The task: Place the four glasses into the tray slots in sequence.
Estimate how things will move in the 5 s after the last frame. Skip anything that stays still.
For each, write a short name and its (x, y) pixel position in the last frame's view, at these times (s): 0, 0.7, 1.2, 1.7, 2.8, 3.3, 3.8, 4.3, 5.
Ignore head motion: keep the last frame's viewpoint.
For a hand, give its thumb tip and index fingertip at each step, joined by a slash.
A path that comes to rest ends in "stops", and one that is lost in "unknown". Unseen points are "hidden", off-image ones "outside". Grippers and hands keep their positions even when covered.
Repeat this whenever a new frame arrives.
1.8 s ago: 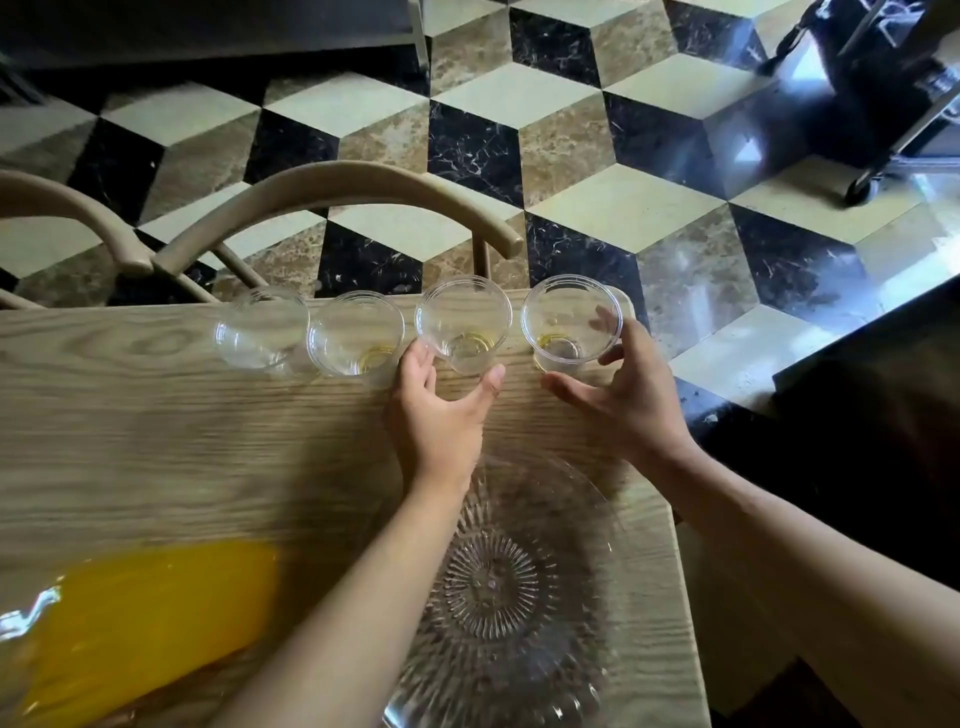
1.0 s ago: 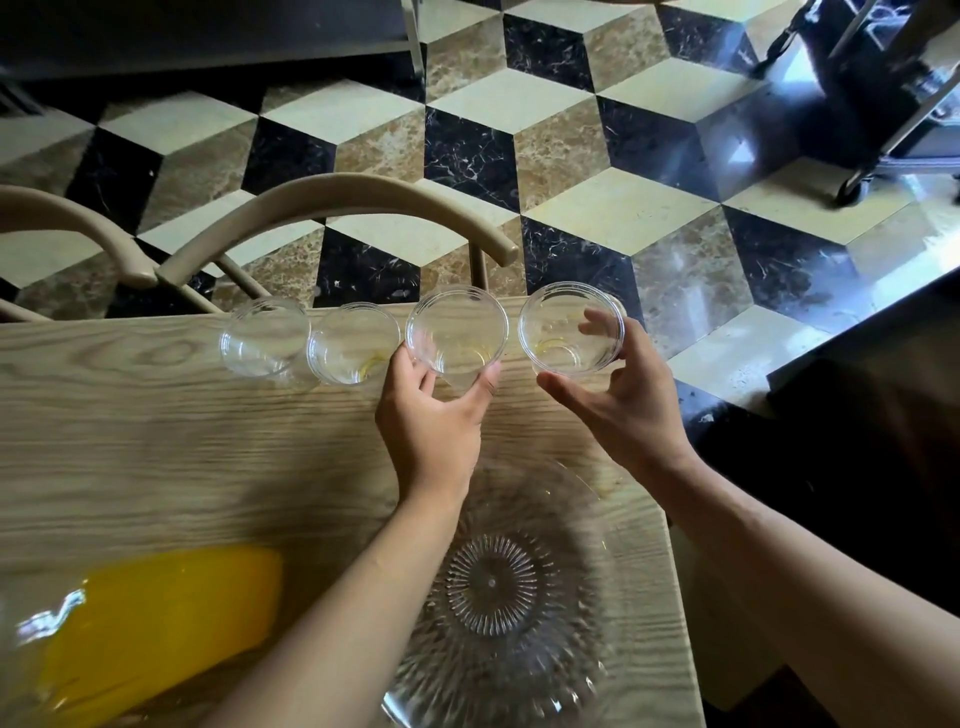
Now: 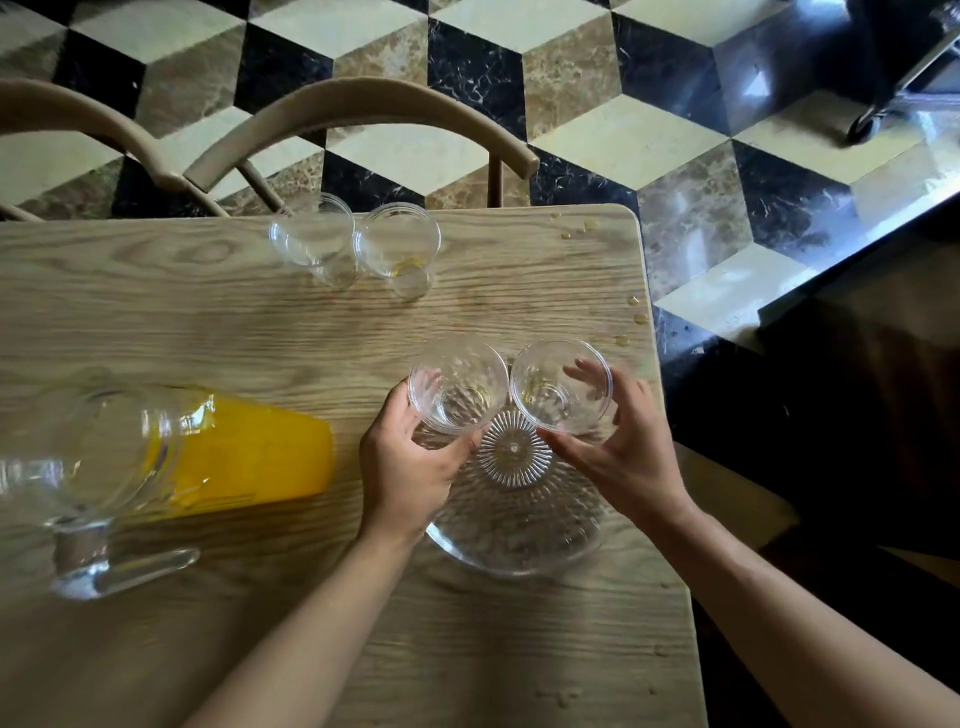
clear plastic cup: (459, 387) (467, 405) stops
clear plastic cup: (399, 248) (399, 248) (399, 248) (399, 248) (422, 257) (415, 234) (457, 160) (629, 413) (583, 509)
clear plastic cup: (315, 237) (315, 237) (315, 237) (315, 237) (336, 247) (296, 213) (201, 107) (400, 427) (453, 512)
left hand: (490, 427)/(436, 370) (491, 456)/(432, 388) (474, 487)/(386, 397) (423, 248)/(284, 87) (343, 308)/(320, 229) (309, 263)/(285, 194) (242, 236)/(184, 75) (456, 532)/(370, 386) (477, 566)/(426, 489)
right hand: (539, 436)/(574, 363) (543, 457)/(583, 369) (566, 477)/(635, 347) (455, 297)/(525, 150) (438, 309)/(437, 237) (420, 285)/(436, 214) (443, 252)/(479, 130) (600, 505)/(638, 362) (566, 559)/(595, 475)

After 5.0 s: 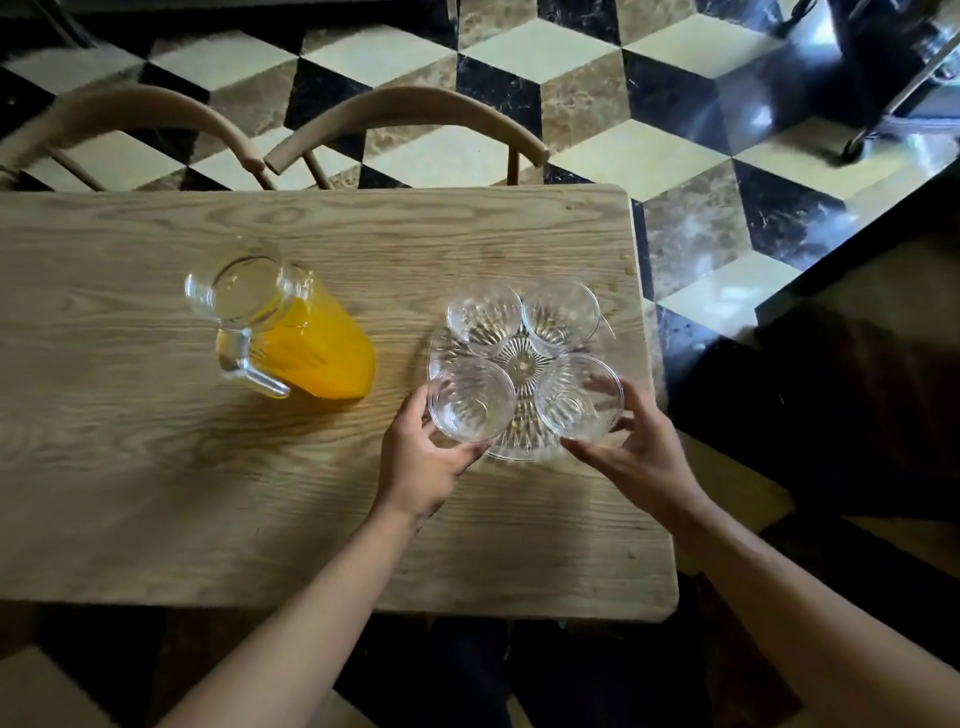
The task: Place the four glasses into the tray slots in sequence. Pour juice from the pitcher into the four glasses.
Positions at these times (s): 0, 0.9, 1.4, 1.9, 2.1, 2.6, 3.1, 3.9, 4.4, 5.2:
clear plastic cup: (473, 401) (485, 391) stops
glass juice pitcher: (293, 330) (293, 330) (293, 330) (293, 330) (293, 330) (293, 330) (293, 330) (299, 315) (298, 349) (613, 543)
left hand: (490, 448)/(451, 384) (499, 437)/(466, 379) (501, 438)/(460, 376) (490, 465)/(428, 388) (471, 514)/(405, 436) (375, 563)/(297, 502) (265, 420)/(233, 364) (320, 391)/(321, 322) (327, 423)/(305, 355) (637, 602)/(570, 521)
right hand: (562, 443)/(587, 380) (556, 435)/(579, 377) (561, 438)/(580, 382) (572, 465)/(625, 374) (585, 494)/(628, 413) (427, 522)/(462, 440) (265, 396)/(287, 369) (276, 369)/(270, 365) (304, 398)/(299, 400) (721, 578)/(668, 577)

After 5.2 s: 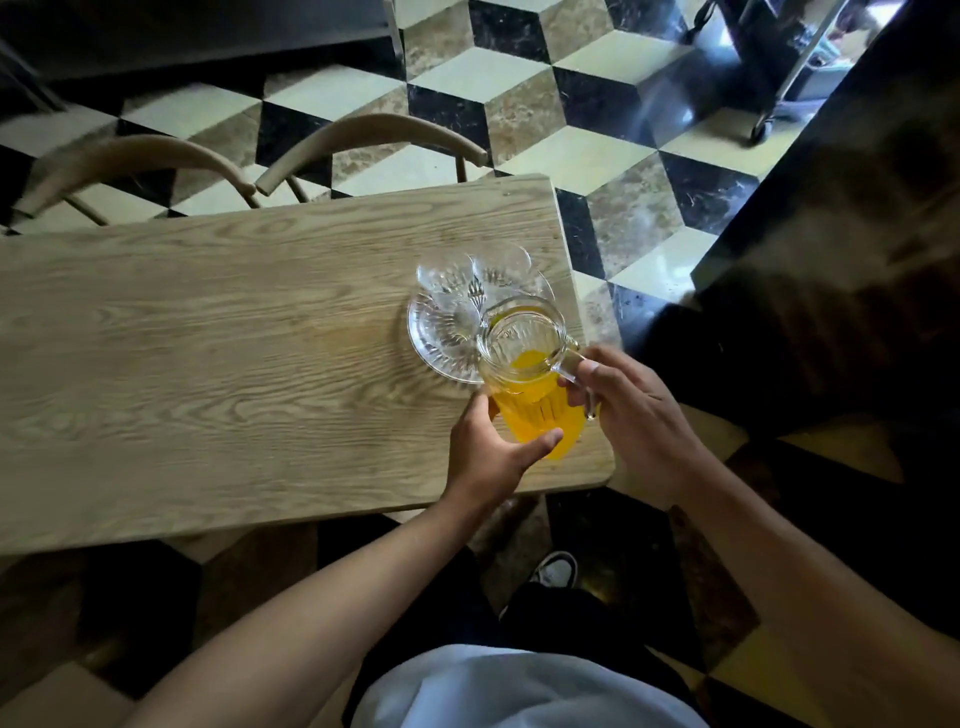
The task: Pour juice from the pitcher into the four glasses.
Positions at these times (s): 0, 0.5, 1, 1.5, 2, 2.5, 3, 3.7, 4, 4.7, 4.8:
glass juice pitcher: (531, 378) (583, 343) (595, 329) (599, 320) (595, 321) (597, 317) (601, 317) stops
left hand: (562, 434)/(516, 397) (621, 393)/(571, 370) (636, 378)/(593, 358) (646, 365)/(613, 357) (648, 368)/(620, 362) (651, 350)/(627, 361) (659, 343)/(636, 360) (658, 348)/(638, 361) (659, 347)/(641, 358) (658, 336)/(643, 355) (659, 337)/(643, 355)
right hand: (578, 362)/(559, 381) (617, 319)/(611, 341) (615, 291)/(608, 315) (600, 270)/(601, 298) (580, 274)/(587, 301) (569, 266)/(579, 298) (564, 264)/(582, 293) (556, 264)/(573, 295) stops

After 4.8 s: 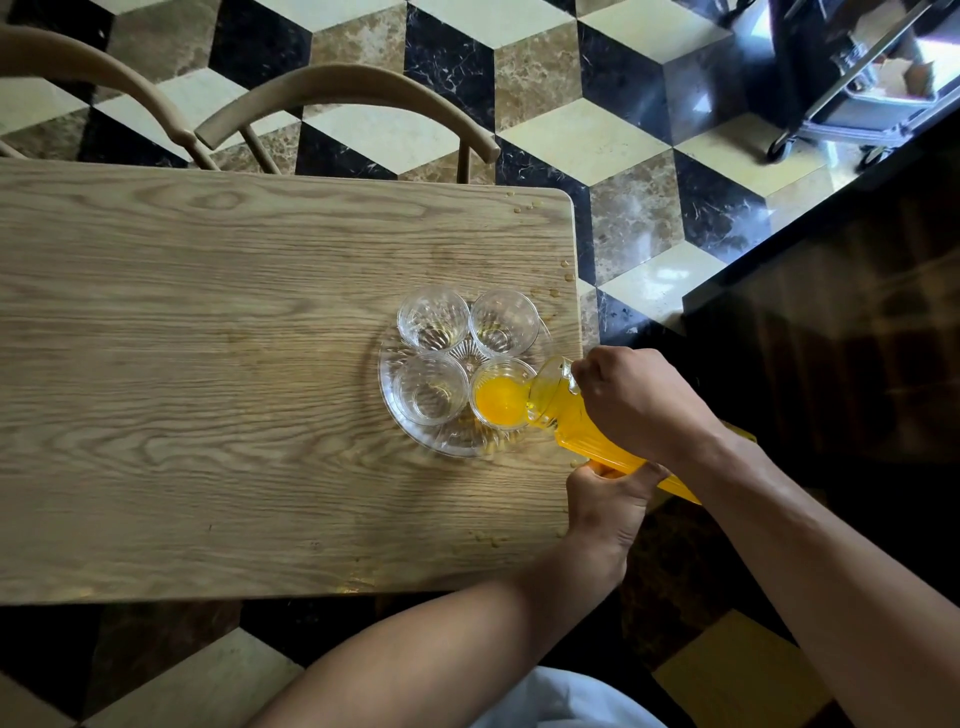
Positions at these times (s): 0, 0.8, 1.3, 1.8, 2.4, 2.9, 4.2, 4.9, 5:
glass juice pitcher: (624, 429) (625, 426) (610, 421) (611, 386) (619, 342) (617, 331) (613, 317) stops
left hand: (681, 466)/(655, 473) (680, 461)/(653, 469) (657, 463)/(630, 461) (651, 419)/(612, 426) (679, 350)/(627, 376) (681, 337)/(631, 369) (676, 317)/(637, 360) (677, 318)/(641, 361) (679, 320)/(644, 363)
right hand: (578, 356)/(598, 398) (576, 351)/(599, 393) (576, 343)/(586, 384) (595, 316)/(602, 355) (591, 274)/(596, 307) (575, 264)/(597, 296) (554, 257)/(581, 289) stops

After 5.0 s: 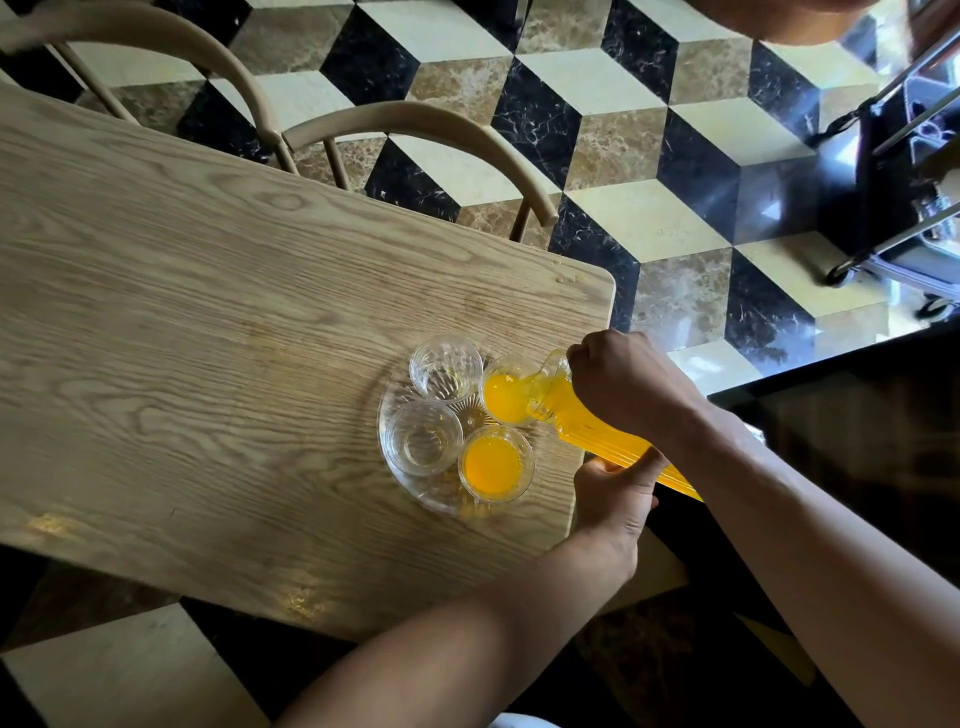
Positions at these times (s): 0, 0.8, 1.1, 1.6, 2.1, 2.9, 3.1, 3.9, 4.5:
glass juice pitcher: (626, 423) (622, 427) (614, 429) (586, 415) (562, 410) (545, 397) stops
left hand: (689, 444)/(646, 470) (680, 445)/(631, 472) (670, 449)/(607, 468) (647, 440)/(590, 456) (619, 420)/(572, 449) (598, 413)/(565, 442) (597, 407)/(564, 441) (602, 397)/(568, 437) (600, 401)/(580, 437)
right hand: (581, 341)/(599, 382) (586, 339)/(596, 381) (596, 343)/(594, 380) (567, 320)/(561, 357) (526, 321)/(536, 360) (493, 309)/(511, 349) stops

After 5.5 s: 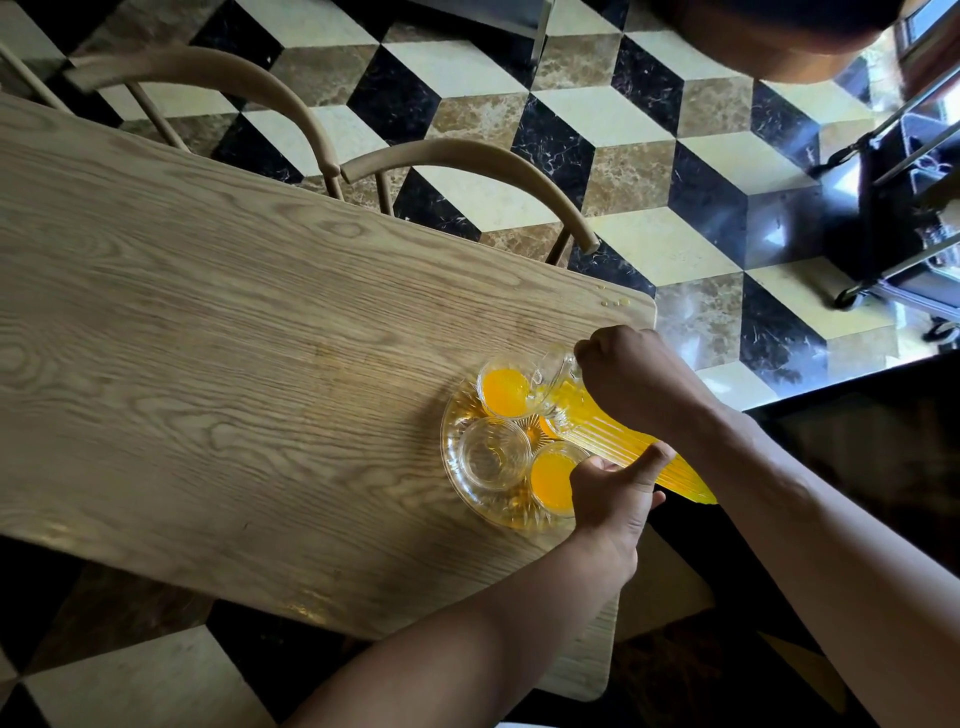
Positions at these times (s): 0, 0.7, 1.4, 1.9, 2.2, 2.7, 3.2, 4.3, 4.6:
glass juice pitcher: (626, 428) (619, 476) (620, 478) (619, 481) (619, 482) (618, 482) (616, 476) (615, 436) (617, 422)
left hand: (684, 445)/(636, 470) (672, 500)/(628, 514) (676, 503)/(634, 521) (679, 507)/(634, 521) (678, 507)/(640, 519) (676, 503)/(638, 518) (669, 493)/(639, 511) (689, 451)/(634, 477) (681, 431)/(637, 458)
right hand: (588, 340)/(605, 382) (565, 394)/(589, 435) (550, 402)/(575, 441) (545, 410)/(568, 447) (549, 418)/(567, 451) (547, 416)/(564, 445) (542, 409)/(557, 437) (570, 351)/(588, 388) (569, 338)/(584, 371)

